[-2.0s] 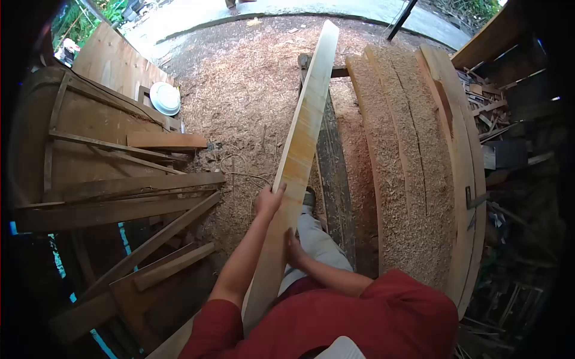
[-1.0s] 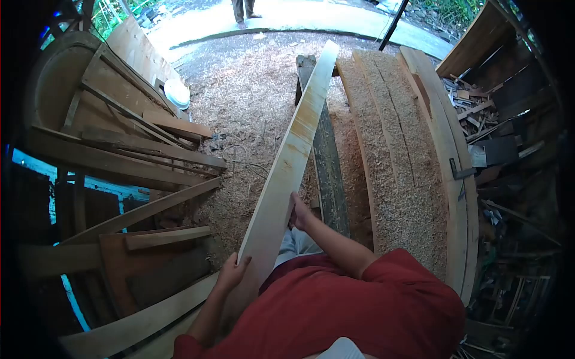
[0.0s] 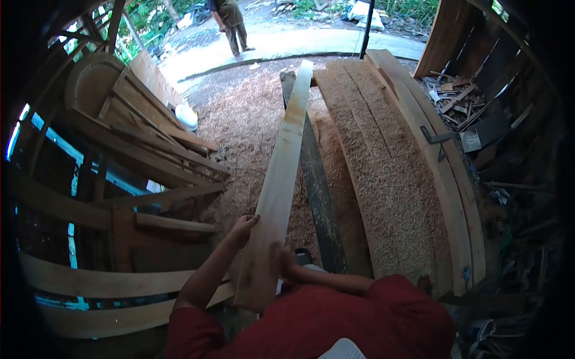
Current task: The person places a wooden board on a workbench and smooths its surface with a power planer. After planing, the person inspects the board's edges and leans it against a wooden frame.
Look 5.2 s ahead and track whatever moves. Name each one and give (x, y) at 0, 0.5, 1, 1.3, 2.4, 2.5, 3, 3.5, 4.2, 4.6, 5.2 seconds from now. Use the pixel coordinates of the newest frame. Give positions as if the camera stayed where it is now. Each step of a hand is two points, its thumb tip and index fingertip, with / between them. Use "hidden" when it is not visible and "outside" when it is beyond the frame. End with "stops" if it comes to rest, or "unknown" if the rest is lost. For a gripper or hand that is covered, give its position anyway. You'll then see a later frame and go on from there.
long pale wooden board: (282, 171) (279, 220) (302, 292) (312, 312) (334, 292) (334, 292) (329, 273) (323, 242) (312, 160) (301, 115) (312, 93)
left hand: (257, 214)/(261, 223) (261, 288)/(260, 279) (293, 335)/(292, 328) (306, 356)/(305, 348) (333, 337)/(329, 331) (333, 337)/(329, 331) (305, 344)/(306, 341) (240, 317)/(242, 316) (229, 203)/(232, 203) (244, 134)/(245, 136) (279, 81)/(280, 82)
right hand: (274, 241)/(273, 244) (282, 254)/(279, 252) (304, 331)/(304, 322) (318, 339)/(322, 334) (340, 328)/(348, 324) (341, 327)/(350, 320) (337, 345)/(344, 336) (337, 324)/(348, 316) (310, 174)/(317, 170) (294, 124)/(302, 125) (302, 93)/(313, 94)

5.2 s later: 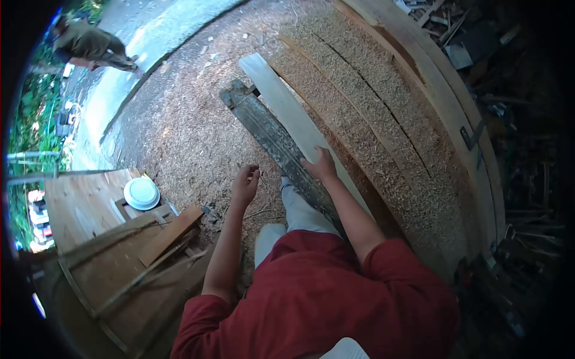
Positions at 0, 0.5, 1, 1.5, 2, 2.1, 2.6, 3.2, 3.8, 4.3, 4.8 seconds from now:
long pale wooden board: (316, 148) (288, 107) (273, 89) (268, 81) (260, 102) (264, 108) (266, 121) (267, 131) (274, 140) (265, 137) (272, 142)
left hand: (258, 171)/(257, 168) (258, 88)/(258, 84) (246, 59)/(242, 55) (240, 56)/(238, 53) (229, 80)/(229, 75) (229, 87)/(230, 80) (231, 99)/(228, 89) (235, 110)/(227, 100) unknown
right hand: (302, 160)/(316, 145) (278, 112)/(290, 100) (271, 105)/(282, 82) (268, 101)/(278, 77) (267, 133)/(276, 107) (270, 138)/(279, 113) (270, 146)/(278, 120) (269, 158)/(277, 131) (271, 160)/(279, 132) stops

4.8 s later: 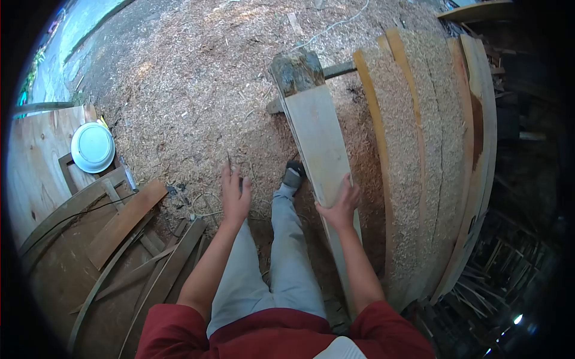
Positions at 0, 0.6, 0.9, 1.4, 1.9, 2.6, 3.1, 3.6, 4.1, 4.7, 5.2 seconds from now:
long pale wooden board: (332, 180) (351, 192) (356, 195) (359, 233) (330, 181) (330, 181) (330, 181) (364, 335) (373, 339) (369, 341) (365, 342)
left hand: (245, 179)/(235, 167) (347, 134)/(339, 106) (347, 134)/(342, 108) (337, 152)/(340, 127) (288, 301)/(295, 291) (349, 341)/(355, 337) (357, 346)/(364, 342) (372, 342)/(374, 339) (379, 343)/(383, 340) (359, 357)/(360, 354) (341, 358)/(339, 356)
right hand: (321, 204)/(350, 175) (330, 217)/(358, 194) (333, 220)/(359, 194) (340, 241)/(370, 223) (326, 340)/(336, 342) outside outside outside (370, 343)/(372, 340) (363, 345)/(371, 340) (358, 346)/(365, 343)

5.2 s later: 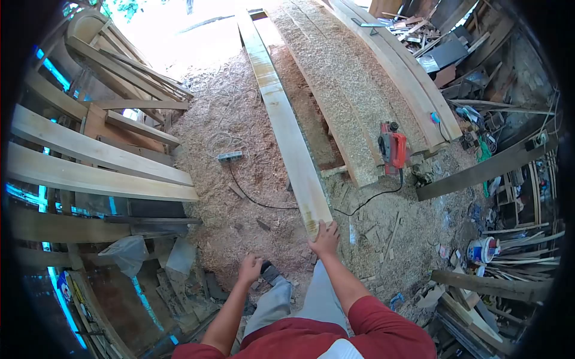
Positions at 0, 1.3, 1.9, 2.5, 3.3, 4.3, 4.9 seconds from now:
long pale wooden board: (281, 117) (291, 134) (288, 125) (291, 138) stops
red electric planer: (392, 149) (392, 149) (392, 149) (392, 149) (396, 180) outside hidden
black power cord: (274, 207) (274, 207) (274, 207) (274, 207) (274, 207) (344, 327) (329, 249)
left hand: (261, 260)/(260, 257) (302, 220)/(303, 211) (294, 227)/(293, 220) (334, 204)/(323, 189) (310, 279)/(301, 271) (338, 338)/(319, 324) (292, 324)/(289, 317)
right hand: (310, 239)/(322, 221) (323, 236)/(326, 219) (324, 238)/(326, 221) (404, 158)/(414, 149) (401, 177)/(400, 175) unknown

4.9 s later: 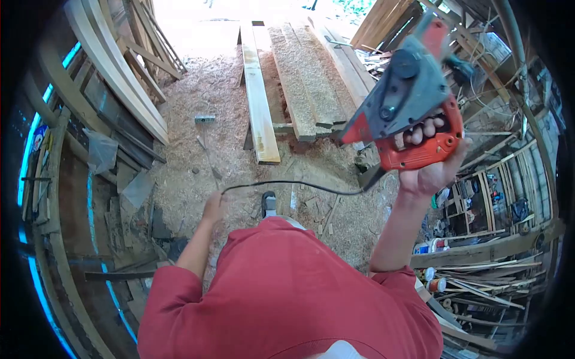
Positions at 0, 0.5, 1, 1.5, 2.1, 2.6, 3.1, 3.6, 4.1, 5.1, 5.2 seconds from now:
red electric planer: (413, 103) (311, 188) (289, 195) (274, 170) (266, 172) (266, 171) (264, 170) (264, 167) (263, 160) (260, 137) (260, 135)
black power cord: (270, 182) (236, 239) (227, 240) (215, 227) (209, 225) (208, 225) (209, 223) (211, 221) (208, 215) (209, 194) (209, 190)
left hand: (226, 199)/(225, 192) (179, 230)/(176, 232) (179, 202)/(173, 205) (185, 160)/(178, 159) (188, 143)/(181, 143) (190, 137)/(183, 135) (191, 134)/(184, 131) (197, 128)/(189, 124) (202, 121)/(195, 117) (207, 98)/(204, 94) (208, 96)/(204, 92)
right hand: (473, 145)/(444, 121) (319, 163)/(314, 172) (289, 178)/(288, 184) (282, 159)/(278, 168) (273, 164)/(270, 173) (270, 166)/(268, 174) (269, 165)/(265, 174) (268, 162)/(266, 171) (267, 156)/(265, 163) (264, 130)/(263, 138) (263, 128)/(262, 136)

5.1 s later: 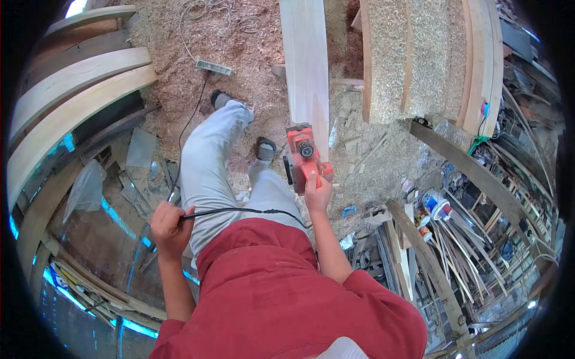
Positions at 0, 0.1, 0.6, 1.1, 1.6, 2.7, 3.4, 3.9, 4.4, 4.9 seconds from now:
red electric planer: (304, 159) (304, 154) (303, 124) (347, 107) (343, 211) (330, 193) (328, 167) (327, 140) (326, 113) (345, 80)
black power cord: (234, 210) (232, 202) (219, 163) (233, 162) (281, 276) (280, 252) (280, 220) (267, 199) (251, 177) (236, 180)
left hand: (192, 208)/(181, 218) (190, 200)/(178, 210) (170, 169)/(156, 176) (177, 221)/(170, 230) (242, 281)/(234, 286) (243, 263)/(236, 270) (241, 233)/(233, 239) (226, 218)/(217, 227) (201, 199)/(190, 208) (173, 226)/(165, 237)
right hand: (314, 171)/(309, 185) (313, 167)/(308, 181) (311, 138)/(306, 153) (369, 119)/(352, 133) (355, 214)/(347, 223) (338, 200)/(331, 209) (337, 179)/(332, 190) (340, 148)/(331, 162) (342, 116)/(334, 133) (373, 81)/(358, 96)

